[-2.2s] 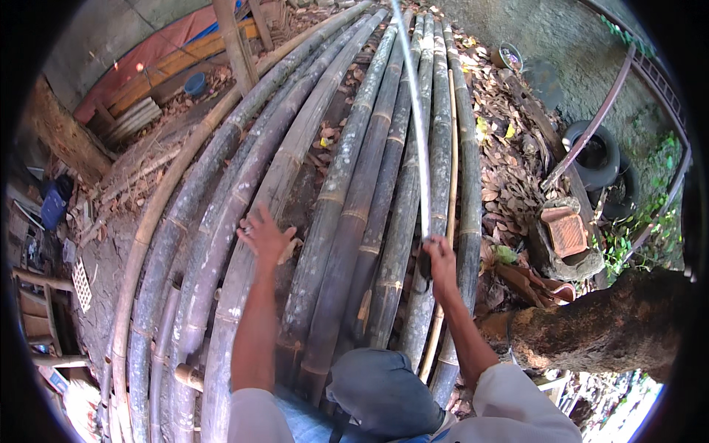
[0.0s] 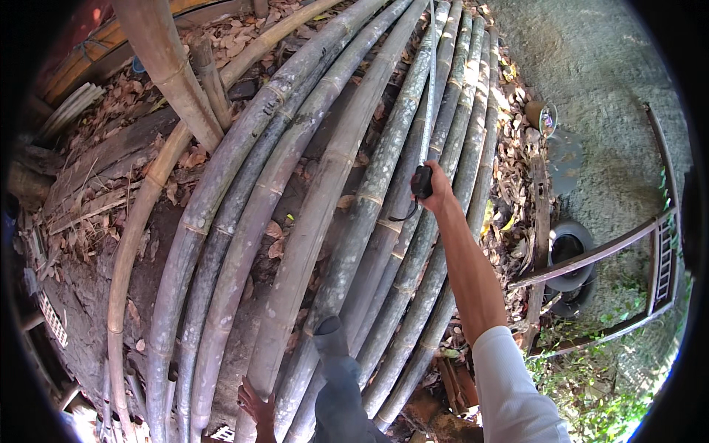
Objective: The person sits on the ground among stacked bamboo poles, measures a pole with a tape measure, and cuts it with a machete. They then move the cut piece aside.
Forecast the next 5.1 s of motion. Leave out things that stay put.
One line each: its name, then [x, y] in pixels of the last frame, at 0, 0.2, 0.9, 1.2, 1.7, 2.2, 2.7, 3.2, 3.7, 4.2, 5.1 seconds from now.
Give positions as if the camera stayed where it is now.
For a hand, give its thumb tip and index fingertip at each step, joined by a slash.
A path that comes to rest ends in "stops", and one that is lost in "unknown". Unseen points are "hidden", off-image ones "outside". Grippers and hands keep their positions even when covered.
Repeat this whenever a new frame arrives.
black tape measure: [421, 182] [421, 178] [411, 173] [357, 259] [307, 402] [283, 434] outside outside outside outside outside
left hand: [273, 398]/[241, 380] [271, 399]/[241, 378] [272, 399]/[241, 379] [272, 398]/[241, 378] [265, 424]/[228, 419] outside outside outside outside outside outside
right hand: [424, 162]/[418, 170] [424, 159]/[419, 167] [414, 154]/[405, 162] [363, 240]/[353, 245] [309, 393]/[309, 386] [283, 429]/[278, 424] outside outside outside outside outside

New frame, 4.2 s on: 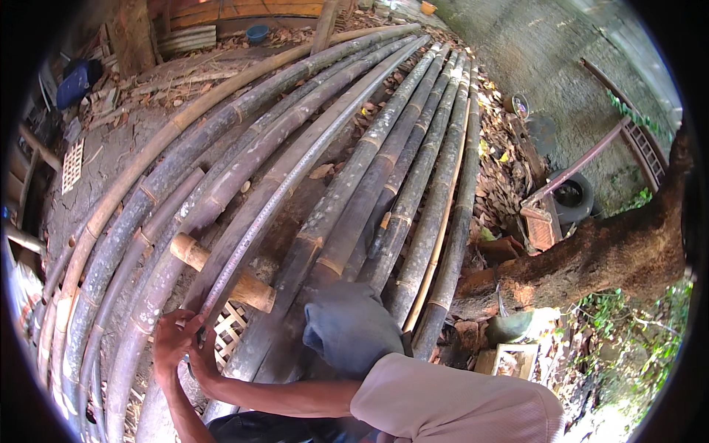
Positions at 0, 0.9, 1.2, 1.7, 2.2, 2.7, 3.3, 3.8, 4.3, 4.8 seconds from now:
black tape measure: [195, 338] [195, 335] [194, 341] [192, 344] [192, 346] [183, 357] [182, 359] [182, 358] [246, 309] [308, 180]
left hand: [199, 321]/[192, 318] [198, 318]/[199, 317] [196, 320]/[196, 317] [196, 319]/[196, 315] [199, 312]/[197, 309] [243, 257]/[239, 233] [252, 252]/[248, 225] [250, 251]/[249, 226] [248, 251]/[246, 225] [245, 272]/[242, 226]
right hand: [188, 329]/[197, 324] [188, 325]/[201, 318] [188, 327]/[200, 323] [189, 327]/[201, 325] [190, 324]/[202, 325] [189, 369]/[199, 357] [190, 382]/[198, 369] [192, 382]/[200, 371] [249, 284]/[249, 286] [320, 152]/[321, 160]

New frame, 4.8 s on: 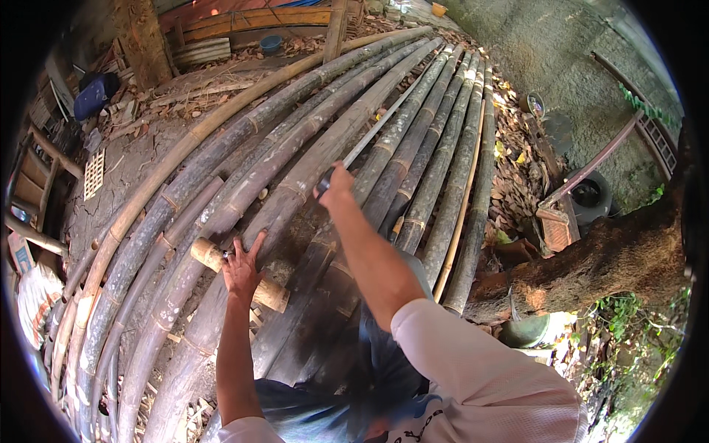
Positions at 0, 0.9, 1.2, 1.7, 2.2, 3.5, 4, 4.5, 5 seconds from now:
black tape measure: [322, 188] [349, 246] [348, 246] [342, 254] [344, 253] [345, 247] [331, 258] stops
right hand: [333, 162]/[334, 169] [353, 225]/[355, 228] [353, 226]/[356, 230] [343, 233]/[352, 238] [340, 233]/[350, 239] [348, 227]/[352, 230] [336, 240]/[339, 243] stops

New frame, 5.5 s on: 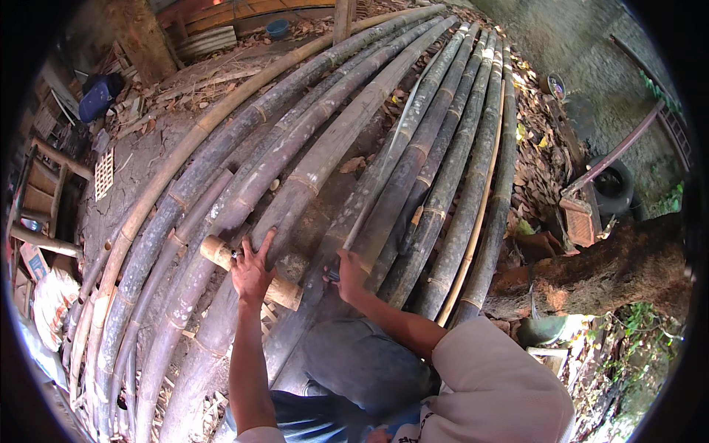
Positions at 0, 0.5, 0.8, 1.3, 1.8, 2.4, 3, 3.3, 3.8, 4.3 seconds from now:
black tape measure: [333, 274] [335, 285] [333, 291] [346, 279] [359, 293] [428, 333] [434, 337] [417, 321] [409, 322] [433, 342]
left hand: [271, 270]/[269, 230] [271, 269]/[269, 229] [270, 269]/[270, 229] [271, 269]/[270, 229] [273, 272]/[270, 230] [266, 282]/[264, 243] [240, 334]/[236, 298] [236, 351]/[227, 318] [224, 374]/[213, 345] [221, 375]/[210, 345]
right hand: [340, 251]/[343, 253] [338, 263]/[338, 266] [337, 271]/[339, 273] [351, 263]/[353, 263] [359, 276]/[363, 274] [427, 319]/[426, 310] [436, 325]/[436, 311] [416, 306]/[417, 295] [408, 311]/[413, 295] [426, 335]/[444, 320]

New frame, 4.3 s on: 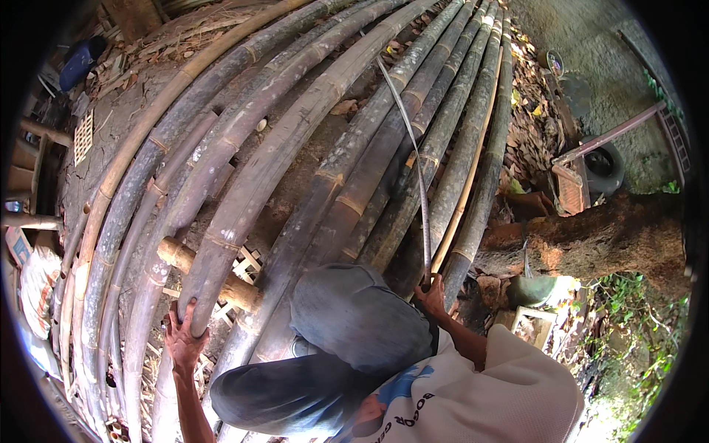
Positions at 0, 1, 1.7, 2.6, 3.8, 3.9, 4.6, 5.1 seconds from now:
black tape measure: [424, 293] [425, 292] [411, 222] [382, 219] stops
hand saw with orange and black handle: [411, 159] [411, 159] [411, 159] [416, 164] [205, 365] [222, 355] [238, 345] [235, 349]
right hand: [416, 287]/[434, 272] [426, 280]/[423, 272] [409, 210]/[424, 204] [404, 169]/[419, 175] [277, 374]/[290, 373] [280, 360]/[293, 359] [294, 354]/[304, 354] [286, 364]/[295, 354]

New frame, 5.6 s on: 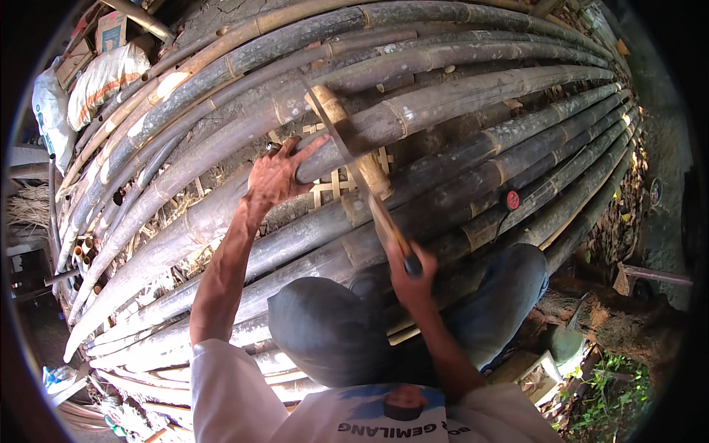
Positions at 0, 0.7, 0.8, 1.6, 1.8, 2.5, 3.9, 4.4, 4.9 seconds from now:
hand saw with orange and black handle: [367, 190] [372, 225] [363, 188] [373, 214] [353, 161] [387, 213] [370, 194] [356, 170] [377, 228]
left hand: [309, 187]/[321, 137] [304, 187]/[291, 147] [310, 185]/[298, 143] [309, 187]/[297, 146] [314, 186]/[302, 146] [326, 188]/[305, 142] [324, 187]/[305, 150] [323, 189]/[305, 150] [317, 187]/[298, 156]
right hand: [388, 235]/[391, 246] [391, 273]/[393, 267] [384, 236]/[386, 233] [396, 268]/[401, 262] [374, 221]/[378, 217] [417, 287]/[424, 290] [391, 241]/[390, 233] [381, 225]/[386, 216] [399, 266]/[397, 255]

